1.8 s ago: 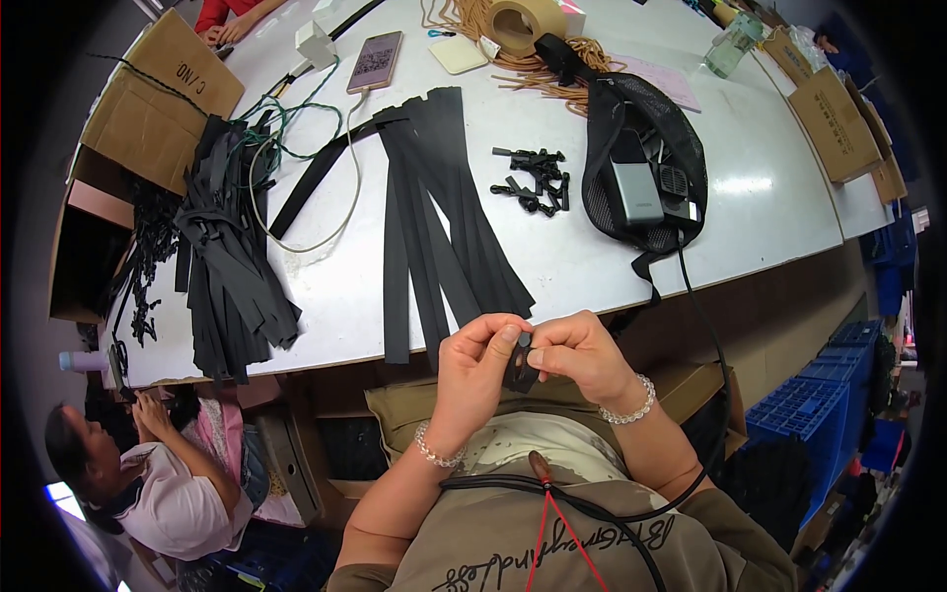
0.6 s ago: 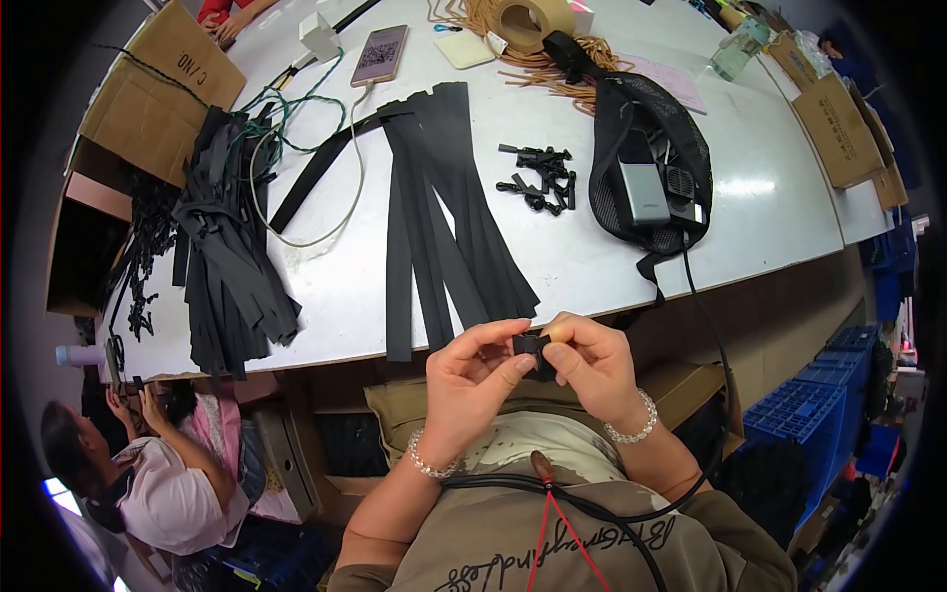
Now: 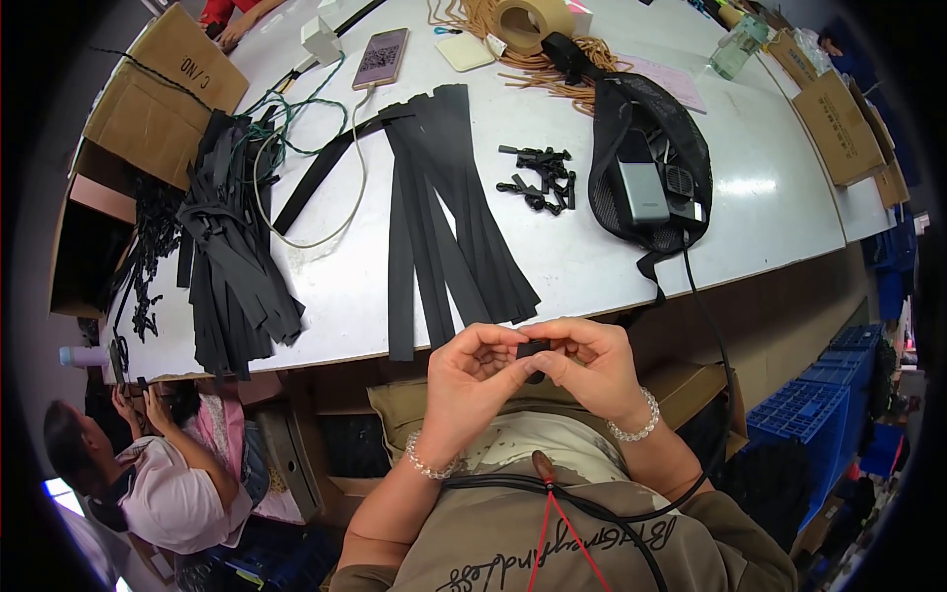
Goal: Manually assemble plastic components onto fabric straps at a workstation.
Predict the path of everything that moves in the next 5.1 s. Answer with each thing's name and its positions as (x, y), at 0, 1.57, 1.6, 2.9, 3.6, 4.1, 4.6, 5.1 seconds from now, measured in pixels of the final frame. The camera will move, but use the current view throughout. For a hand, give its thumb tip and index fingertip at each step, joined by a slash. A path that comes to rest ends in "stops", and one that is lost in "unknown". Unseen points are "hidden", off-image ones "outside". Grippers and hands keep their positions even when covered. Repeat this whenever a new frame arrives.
left hand: (536, 362)/(523, 341) (527, 347)/(526, 346) (527, 348)/(526, 349) (520, 353)/(517, 354) (531, 362)/(528, 355) (530, 364)/(524, 357) (536, 361)/(533, 346) (515, 354)/(522, 334)
right hand: (540, 356)/(532, 341) (552, 336)/(538, 326) (551, 339)/(537, 328) (549, 347)/(540, 321) (543, 349)/(531, 339) (544, 351)/(532, 341) (546, 350)/(536, 334) (543, 356)/(544, 361)

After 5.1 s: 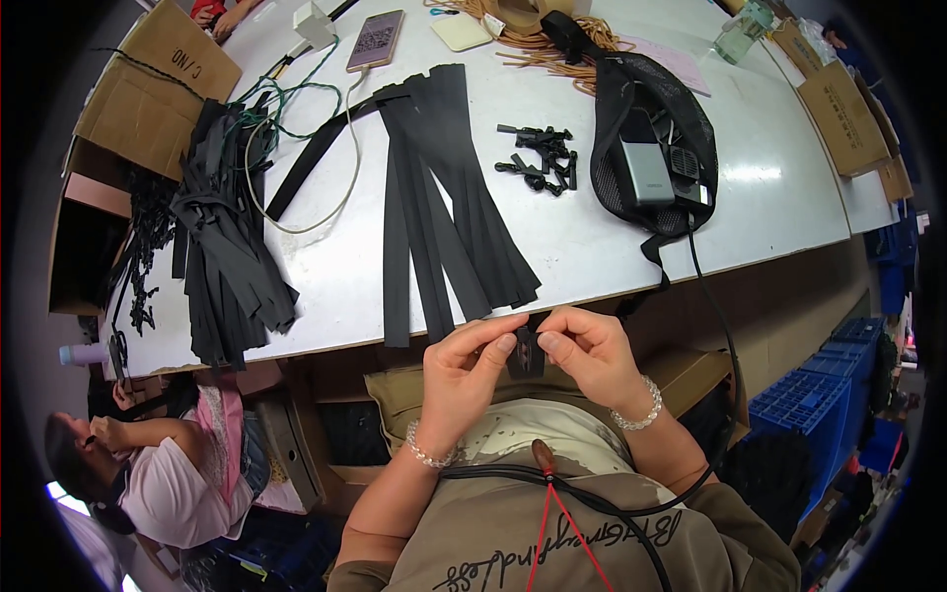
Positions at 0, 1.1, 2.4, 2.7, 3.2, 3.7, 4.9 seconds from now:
black zipper strap: (525, 357) (528, 365) (535, 376) (535, 374) (559, 364) (558, 354) (564, 342)
black zipper slider: (527, 332) hidden (533, 348) (532, 345) (555, 339) (556, 319) (561, 328)
left hand: (514, 340)/(521, 319) (526, 356)/(524, 330) (526, 354)/(534, 336) (529, 354)/(535, 335) (550, 355)/(550, 343) (547, 328)/(547, 326) (556, 348)/(555, 338)
right hand: (544, 342)/(544, 347) (543, 356)/(549, 363) (541, 353)/(553, 369) (541, 349)/(553, 364) (570, 342)/(572, 354) (570, 325)/(569, 334) (580, 337)/(580, 329)

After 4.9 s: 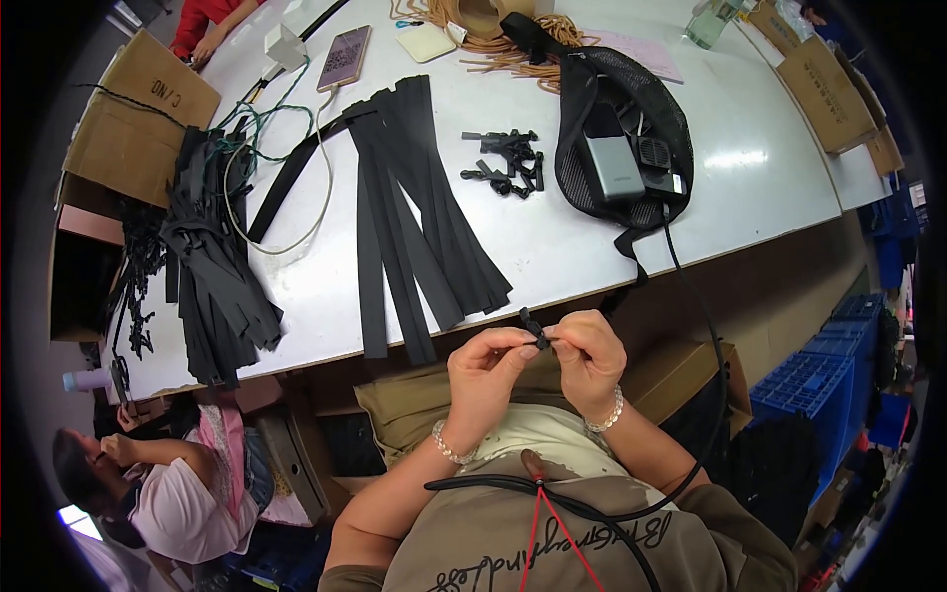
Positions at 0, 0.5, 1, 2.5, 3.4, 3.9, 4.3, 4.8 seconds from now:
black zipper strap: (539, 343) (528, 370) (526, 375) (500, 360) (469, 336) (424, 318) (190, 284) (205, 283)
black zipper slider: (534, 330) (520, 345) (504, 361) (474, 336) (476, 354) hidden hidden hidden
left hand: (532, 350)/(530, 340) (521, 351)/(527, 337) (503, 345)/(505, 350) (456, 313)/(468, 313) (394, 275)/(408, 266) (394, 357)/(392, 331) (144, 251)/(143, 248) (407, 215)/(400, 195)
right hand: (553, 338)/(553, 330) (536, 355)/(544, 353) (519, 348)/(503, 341) (491, 343)/(483, 345) (491, 358)/(483, 359) (436, 370)/(426, 360) (456, 261)/(465, 243) (463, 238)/(480, 240)

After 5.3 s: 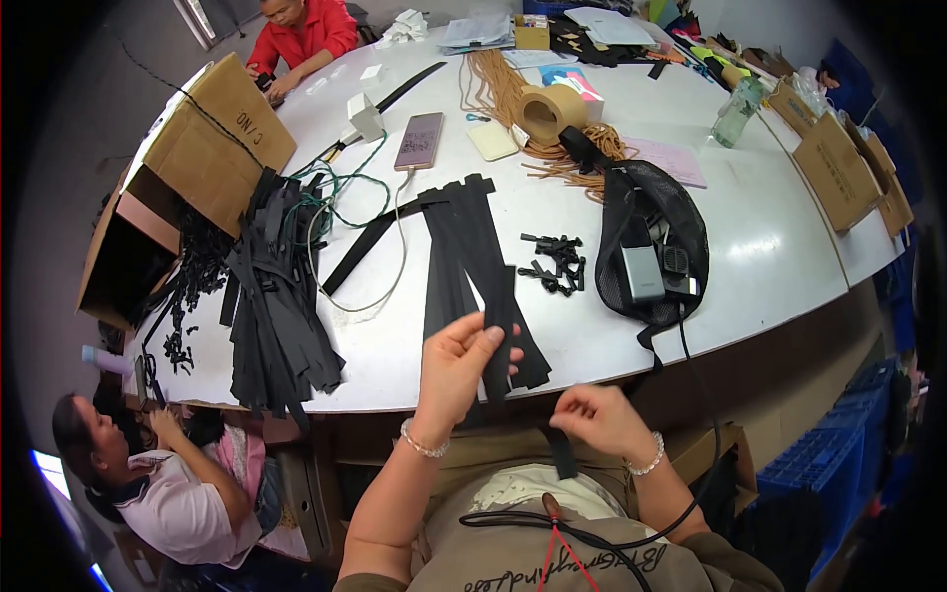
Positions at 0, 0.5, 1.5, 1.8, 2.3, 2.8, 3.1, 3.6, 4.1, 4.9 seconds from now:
black zipper strap: (506, 363) (542, 394) (537, 412) (536, 417) (542, 399) (557, 417) (562, 415) (564, 429) (565, 434) (564, 437)
black zipper slider: hidden hidden hidden hidden (529, 273) (528, 269) (532, 289) (531, 350) (531, 362) (531, 369)
left hand: (499, 331)/(506, 317) (545, 401)/(553, 387) (534, 388)/(540, 378) (537, 390)/(539, 392) (527, 353)/(532, 355) (521, 270)/(524, 258) (528, 295)/(536, 297) (534, 356)/(541, 345) (537, 367)/(543, 356) (543, 376)/(547, 364)
right hand: (560, 419)/(565, 414) (567, 351)/(561, 349) (552, 389)/(550, 393) (548, 394)/(550, 402) (568, 371)/(570, 369) (575, 371)/(577, 368) (579, 364)/(578, 354) (566, 379)/(560, 381) (564, 383)/(561, 396) (567, 381)/(559, 397)

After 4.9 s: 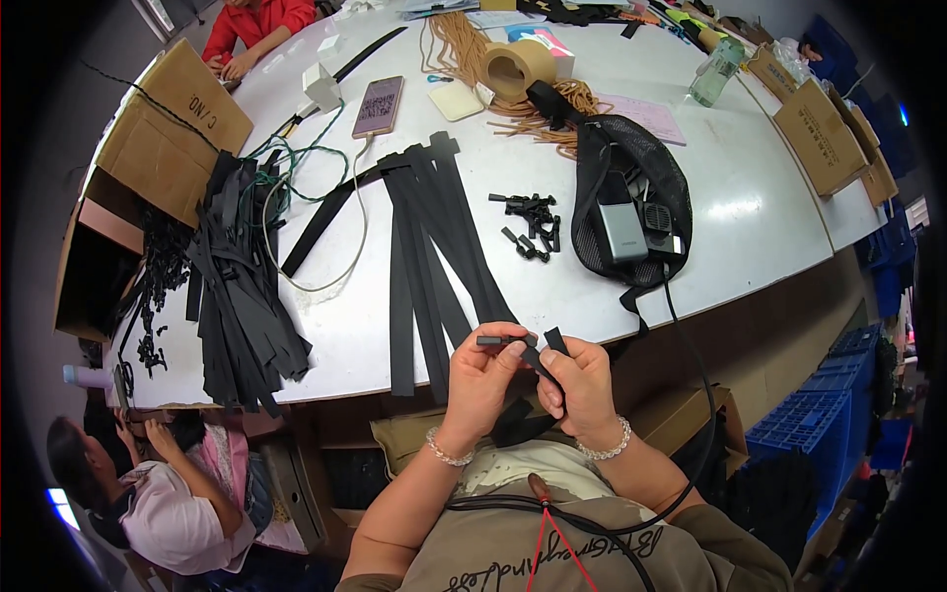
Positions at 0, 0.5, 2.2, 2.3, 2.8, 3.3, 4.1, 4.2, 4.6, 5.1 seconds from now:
black zipper strap: (547, 411) (546, 414) (535, 421) (529, 422) (504, 410) (504, 398) stops
black zipper slider: (506, 340) (503, 350) (505, 358) (508, 357) (506, 356) (499, 358) (506, 370) stops
left hand: (520, 347)/(524, 333) (521, 354)/(522, 339) (514, 365)/(521, 343) (507, 370)/(519, 341) (503, 365)/(507, 342) (492, 358)/(501, 345) (499, 363)/(511, 360) (500, 364)/(510, 362) (502, 368)/(513, 363) (501, 371)/(510, 369)
right hand: (547, 352)/(540, 369) (544, 356)/(535, 371) (539, 359)/(535, 378) (535, 362)/(532, 377) (516, 369)/(520, 364) (525, 368)/(525, 387) (523, 384)/(538, 396) stops

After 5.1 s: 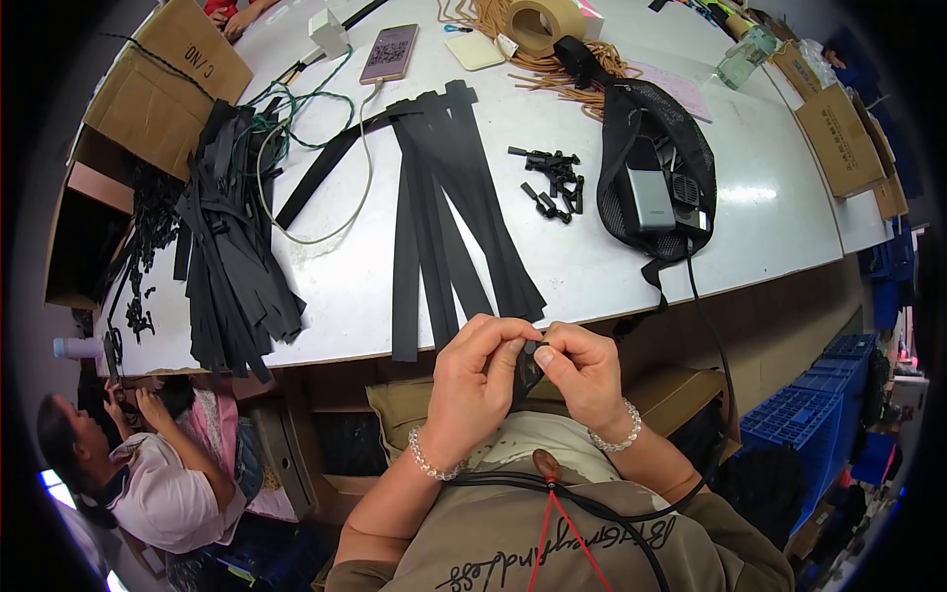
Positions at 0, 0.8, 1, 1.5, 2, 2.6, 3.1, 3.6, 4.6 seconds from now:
black zipper strap: (527, 371) (535, 353) (533, 353) (539, 351) (538, 352) (527, 351) (525, 358) stops
black zipper slider: (530, 346) (539, 338) (541, 337) (547, 332) (543, 337) (527, 334) hidden hidden hidden
left hand: (517, 339)/(528, 337) (537, 365)/(529, 334) (533, 362)/(526, 341) (535, 358)/(535, 344) (533, 359)/(533, 349) (517, 339)/(525, 322) (512, 340)/(525, 331) (517, 348)/(532, 339) (531, 368)/(531, 340)
right hand: (539, 354)/(550, 367) (551, 355)/(546, 351) (547, 354)/(540, 339) (555, 338)/(544, 328) (552, 345)/(541, 336) (546, 344)/(542, 341) (542, 358)/(546, 362) (542, 362)/(550, 366) (552, 354)/(548, 354)

